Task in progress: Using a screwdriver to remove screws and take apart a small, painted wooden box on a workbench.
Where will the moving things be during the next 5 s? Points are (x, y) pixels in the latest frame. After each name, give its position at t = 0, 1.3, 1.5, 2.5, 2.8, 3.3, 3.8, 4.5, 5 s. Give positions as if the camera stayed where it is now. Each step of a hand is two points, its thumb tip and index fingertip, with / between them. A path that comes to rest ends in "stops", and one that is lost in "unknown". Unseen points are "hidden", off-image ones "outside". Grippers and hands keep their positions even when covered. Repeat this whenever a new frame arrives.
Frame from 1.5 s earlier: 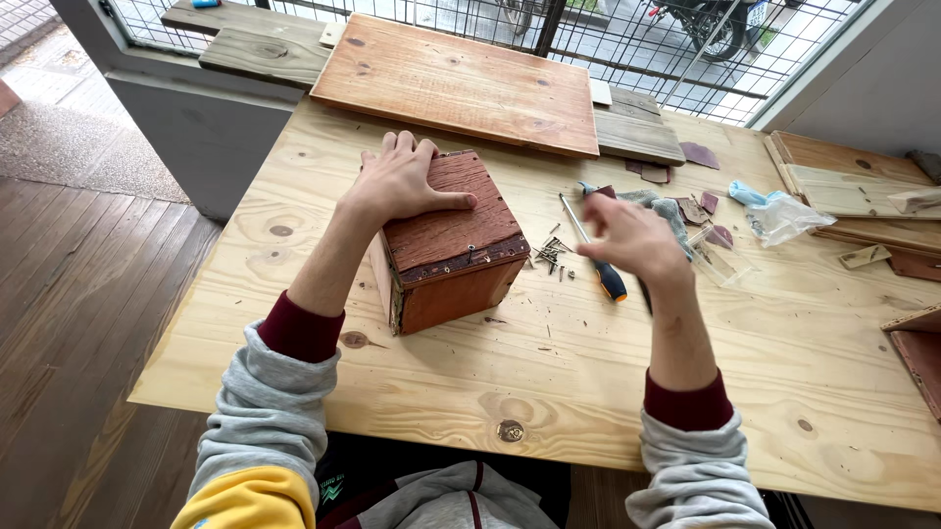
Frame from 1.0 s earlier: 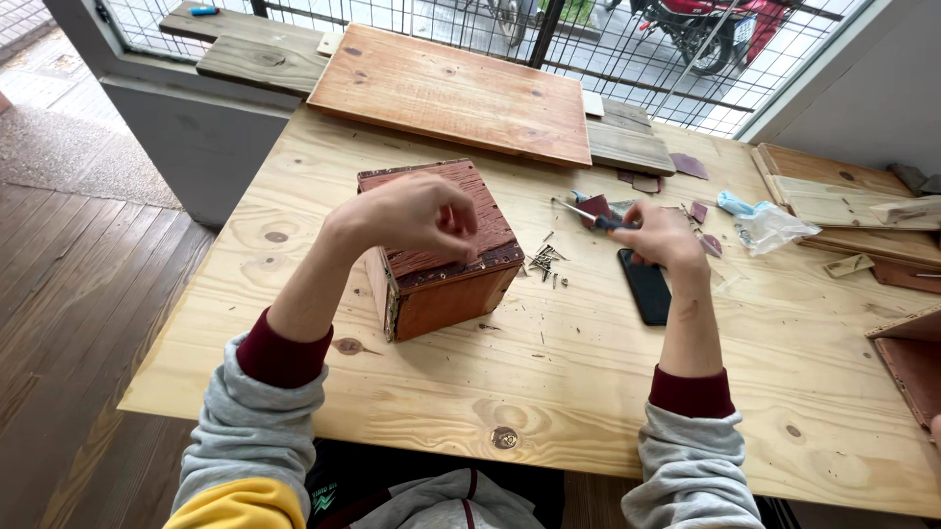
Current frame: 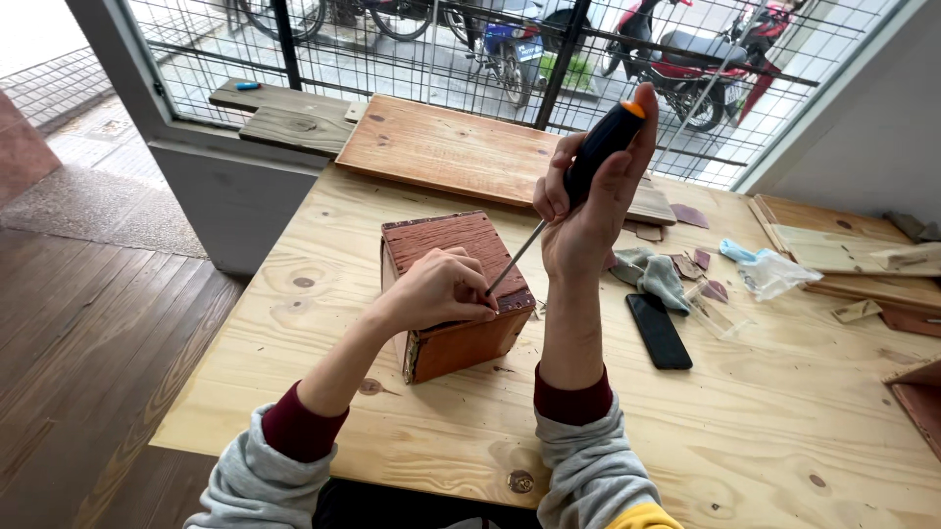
black and orange screwdriver: (570, 191) (524, 196) (522, 196) (521, 189) (509, 189) (513, 192) (516, 189) (488, 260) (490, 288)
left hand: (497, 315)/(489, 310) (491, 321)/(468, 313) (491, 323)/(469, 314) (439, 246)/(427, 219) (438, 247)/(427, 218) (437, 246)/(427, 218) (433, 229)/(429, 218) (429, 225)/(431, 217) (417, 213)/(430, 212)
right hand: (625, 156)/(647, 93) (559, 166)/(516, 130) (528, 173)/(529, 136) (506, 170)/(504, 159) (502, 172)/(513, 131) (524, 169)/(497, 160) (527, 168)/(497, 157) (479, 296)/(484, 277) (484, 310)/(492, 300)

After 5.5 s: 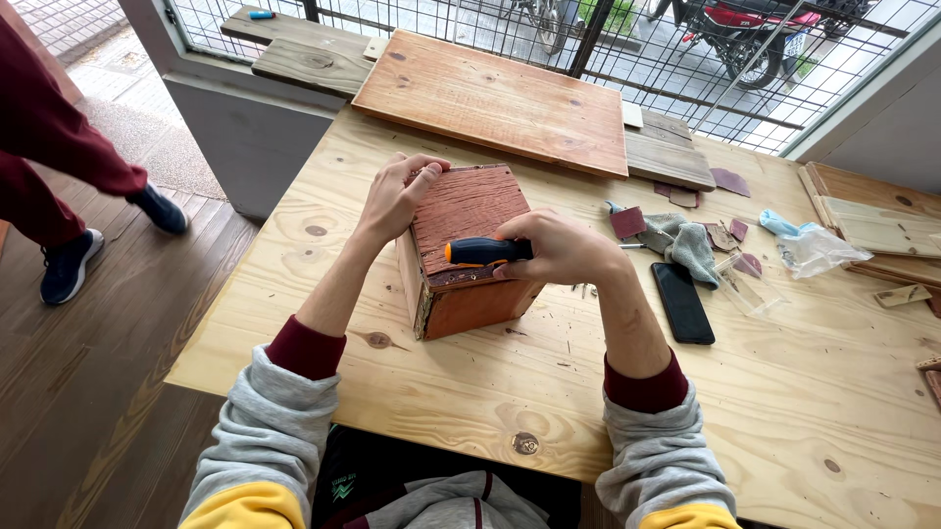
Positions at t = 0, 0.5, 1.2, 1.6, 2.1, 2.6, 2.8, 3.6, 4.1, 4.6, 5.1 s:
black and orange screwdriver: (512, 250) (505, 260) (607, 133) (552, 142) (550, 150) (551, 155) (547, 159) (538, 157) (559, 159) (549, 161) (528, 159)
left hand: (438, 165)/(449, 161) (451, 197)/(451, 164) (449, 197)/(447, 173) (448, 198)/(446, 172) (451, 201)/(449, 166) (450, 202)/(450, 167) (450, 202)/(449, 167) (452, 202)/(450, 167) (453, 202)/(450, 167) (478, 232)/(455, 175) (510, 248)/(514, 249)
right hand: (502, 275)/(507, 265) (491, 283)/(499, 274) (638, 113)/(606, 67) (579, 116)/(537, 80) (586, 124)/(525, 106) (584, 132)/(528, 121) (569, 142)/(545, 114) (574, 136)/(517, 135) (577, 141)/(542, 105) (600, 119)/(546, 87) (541, 129)/(585, 49)

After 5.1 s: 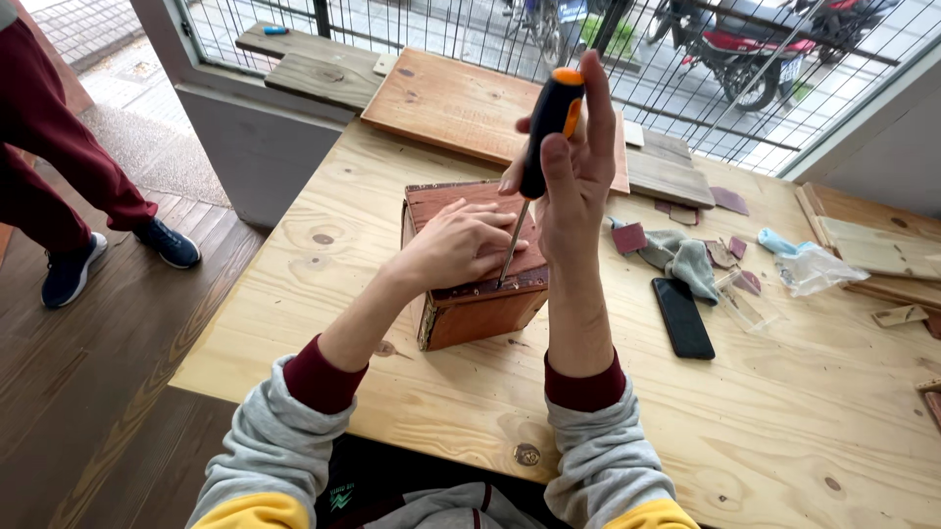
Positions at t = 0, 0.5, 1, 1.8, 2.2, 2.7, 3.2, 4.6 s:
black and orange screwdriver: (538, 169) (540, 170) (553, 189) (538, 179) (546, 173) (522, 173) (552, 174) (540, 165)
right hand: (551, 140)/(594, 65) (571, 132)/(572, 82) (551, 156)/(594, 102) (589, 139)/(525, 117) (576, 142)/(536, 126) (556, 149)/(504, 163) (591, 149)/(537, 182) (526, 159)/(527, 154)

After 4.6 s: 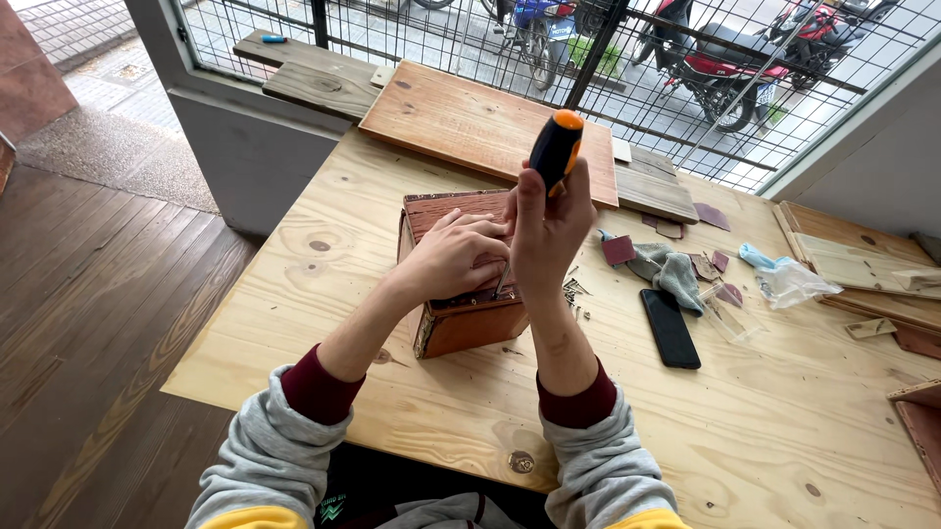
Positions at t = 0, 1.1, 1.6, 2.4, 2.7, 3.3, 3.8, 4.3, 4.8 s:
small red-brown wooden box: (466, 275) (465, 276) (465, 275) (462, 274) (467, 271) (465, 275) (443, 290) (470, 259) (466, 242)
black and orange screwdriver: (541, 179) (528, 197) (552, 164) (542, 177) (654, 201) (579, 289) (585, 303) (583, 270) (563, 247)
left hand: (505, 270)/(516, 260) (502, 270)/(513, 263) (503, 270)/(516, 263) (461, 229)/(438, 197) (459, 229)/(436, 196) (427, 213)/(413, 211) (417, 217)/(432, 216) (419, 203)/(424, 195) (494, 279)/(475, 260)
right hand: (528, 173)/(528, 168) (555, 174)/(515, 151) (557, 149)/(526, 141) (536, 156)/(517, 155) (638, 180)/(630, 164) (531, 292)/(543, 289) (538, 282)/(538, 268) (534, 267)/(536, 246) (531, 252)/(544, 243)

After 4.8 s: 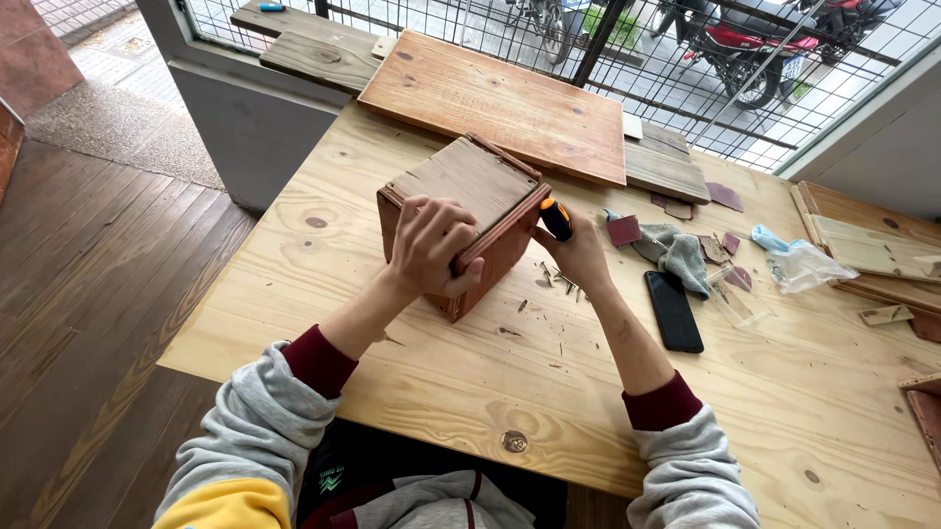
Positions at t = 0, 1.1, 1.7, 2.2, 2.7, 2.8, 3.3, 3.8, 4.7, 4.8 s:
small red-brown wooden box: (462, 223) (473, 222) stops
black and orange screwdriver: (559, 229) (633, 325) (642, 308) (650, 292) stops
small dark screw: hidden hidden hidden hidden (512, 293) (508, 294) (510, 297) (517, 291) (531, 278) (529, 279)
left hand: (487, 262)/(469, 242) (489, 283)/(481, 212) (487, 285)/(476, 206) (492, 283)/(475, 206) (513, 276)/(486, 210) (512, 278)/(489, 212) (510, 277)/(491, 217) (517, 276)/(495, 218) (510, 282)/(494, 219) (508, 282)/(495, 218)
right hand: (530, 234)/(544, 225) (590, 279)/(588, 274) (600, 266)/(594, 263) (574, 269)/(578, 266) (521, 303)/(519, 295) (516, 304)/(517, 296) (514, 305)/(516, 300) (512, 304)/(513, 301) (539, 288)/(538, 286) (538, 286)/(537, 285)

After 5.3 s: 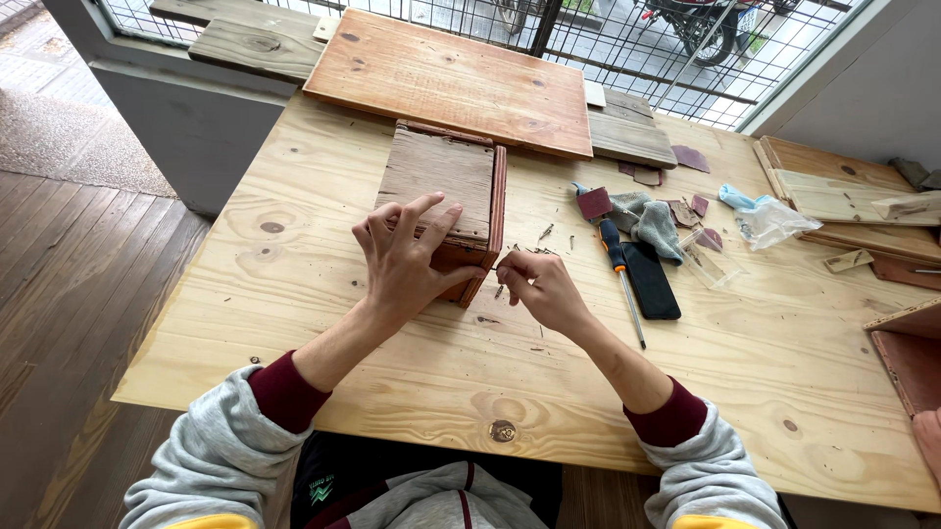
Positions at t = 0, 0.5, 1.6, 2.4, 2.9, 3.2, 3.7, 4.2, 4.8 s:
small red-brown wooden box: (438, 212) (441, 211) (421, 199) (420, 195) stops
black and orange screwdriver: (619, 270) (619, 270) (620, 253) (589, 264) (589, 263) (586, 265) (580, 272) (585, 264) (586, 264)
small dark screw: (496, 269) (489, 269) (483, 250) stops
left hand: (479, 270)/(459, 211) (476, 271)/(460, 209) (470, 254)/(474, 248) (466, 248)/(471, 245) (464, 248)/(470, 245) (470, 247)/(479, 232) (464, 243)/(459, 194) stops
right hand: (501, 271)/(499, 283) (498, 267)/(492, 286) (652, 247)/(658, 233) (630, 262)/(632, 257) (629, 263)/(634, 255) (632, 261)/(626, 257) (609, 294)/(615, 271) (617, 279)/(636, 247) (627, 273)/(646, 245)

